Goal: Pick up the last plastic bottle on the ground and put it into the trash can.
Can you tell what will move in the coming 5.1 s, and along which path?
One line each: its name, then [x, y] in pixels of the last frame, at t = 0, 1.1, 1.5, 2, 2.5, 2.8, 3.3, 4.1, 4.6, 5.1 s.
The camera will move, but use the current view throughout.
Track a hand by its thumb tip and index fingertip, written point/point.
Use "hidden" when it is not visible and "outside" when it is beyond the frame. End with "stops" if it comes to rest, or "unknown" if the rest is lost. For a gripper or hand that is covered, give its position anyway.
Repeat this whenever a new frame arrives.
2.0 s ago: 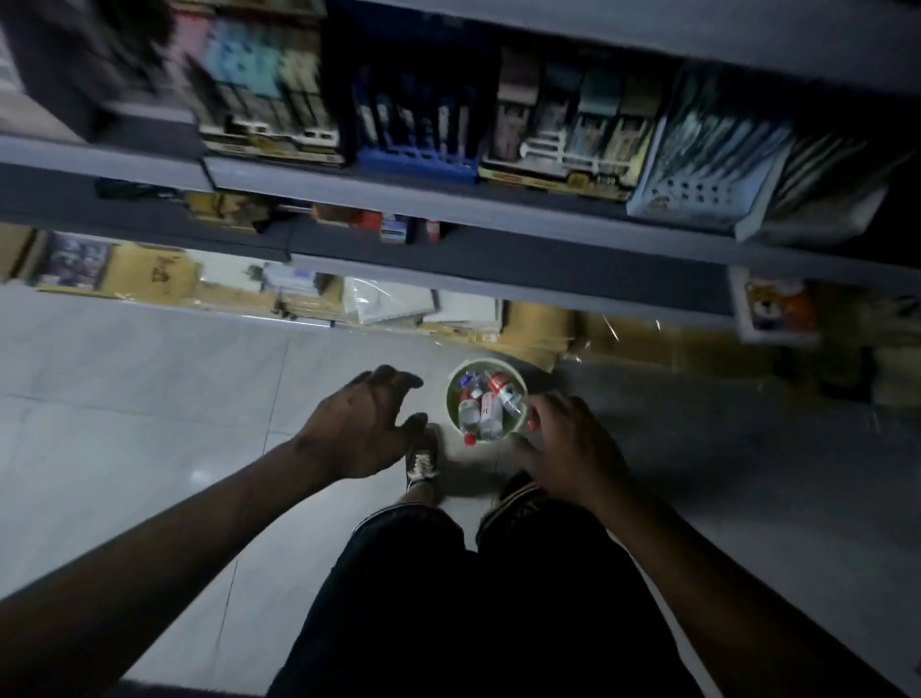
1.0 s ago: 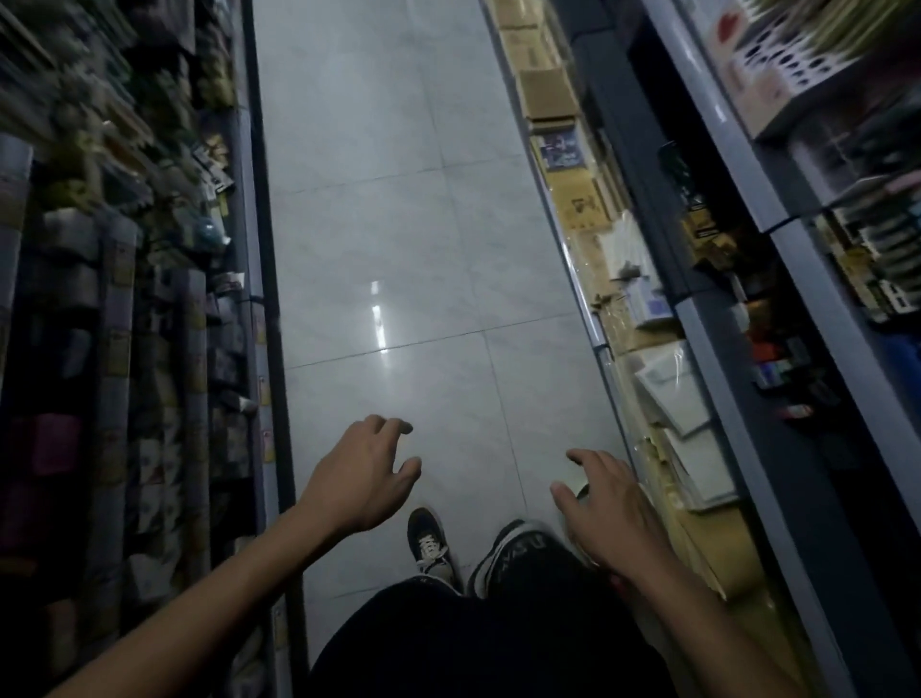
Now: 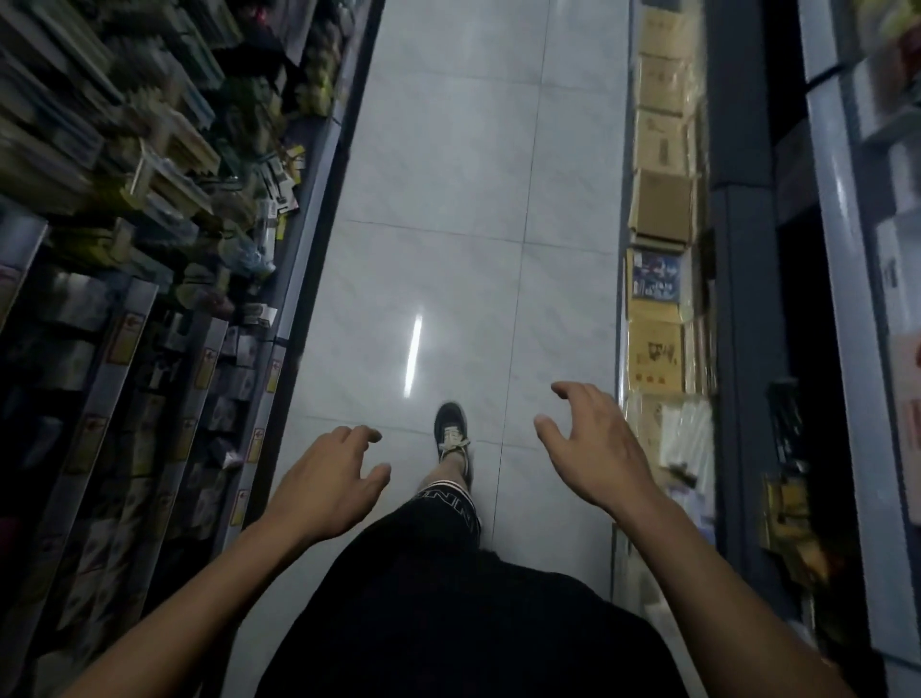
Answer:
left hand: [386, 458]/[378, 426] [505, 1]/[489, 6] outside outside outside outside outside outside outside outside
right hand: [543, 412]/[556, 381] outside outside outside outside outside outside outside outside outside

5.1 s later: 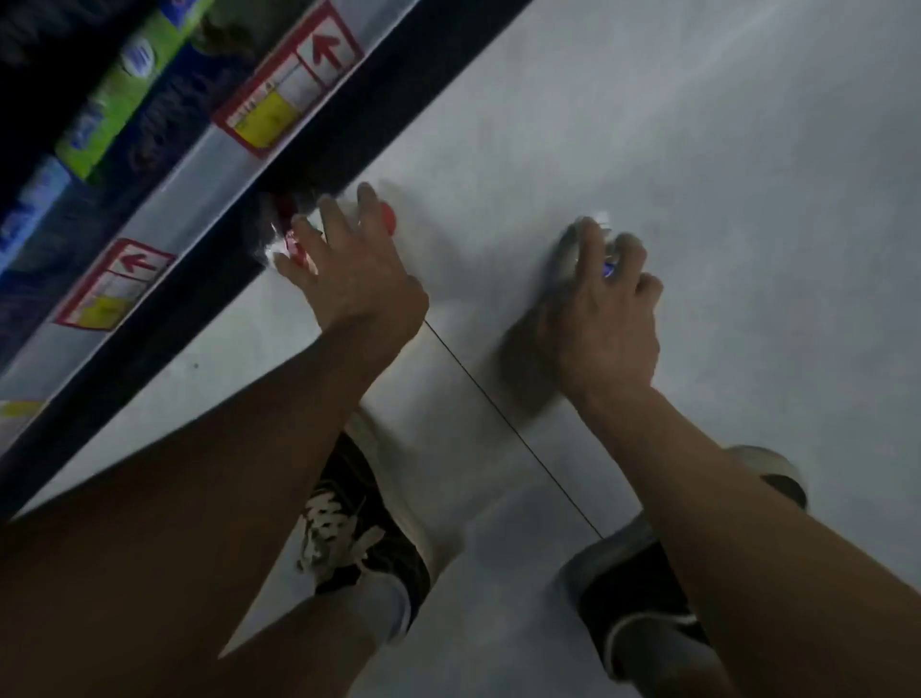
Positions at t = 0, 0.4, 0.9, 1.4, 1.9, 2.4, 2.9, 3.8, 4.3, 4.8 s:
clear plastic bottle with red cap and red label: [328, 236] [388, 303] hidden hidden hidden hidden hidden hidden hidden hidden
clear plastic bottle with white cap and blue label: [606, 259] [580, 344] hidden hidden hidden hidden hidden hidden hidden hidden
left hand: [389, 291]/[360, 204] [422, 326]/[402, 286] unknown
right hand: [572, 320]/[581, 239] [554, 386]/[588, 298] unknown

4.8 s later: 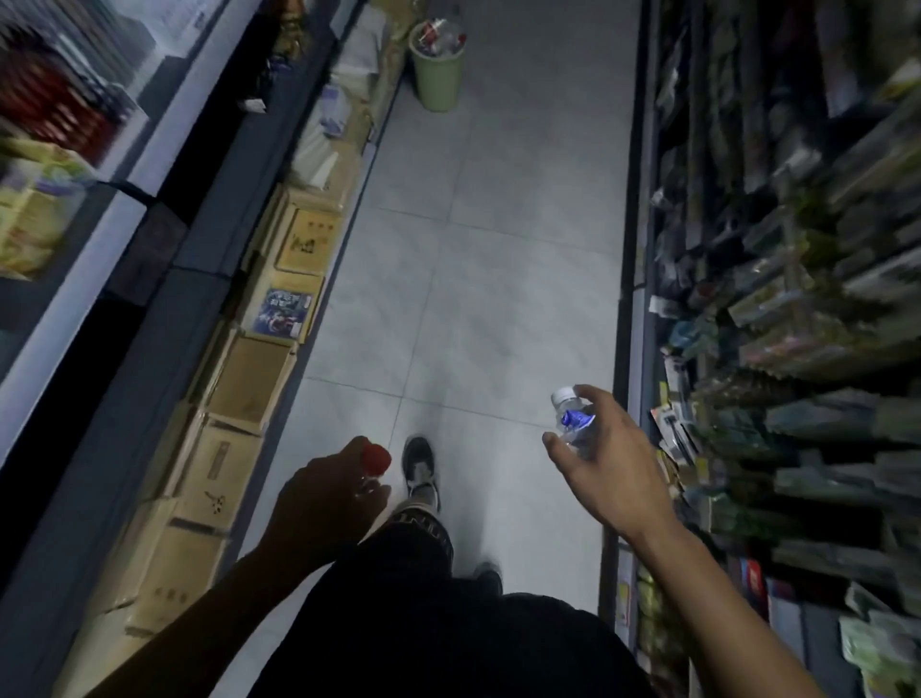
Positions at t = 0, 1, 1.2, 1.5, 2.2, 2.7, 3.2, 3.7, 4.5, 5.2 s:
clear plastic bottle with red cap and red label: [367, 474] [476, 57] [476, 40] outside outside outside outside outside outside [448, 2]
clear plastic bottle with white cap and blue label: [576, 422] [613, 76] [615, 5] outside outside outside outside outside outside [430, 3]
left hand: [389, 480]/[375, 460] [491, 66]/[484, 51] [490, 46]/[483, 33] outside outside outside outside outside outside outside/[441, 7]
right hand: [547, 428]/[572, 385] [594, 77]/[614, 58] [596, 8]/outside outside outside outside outside outside outside [434, 2]/[421, 5]

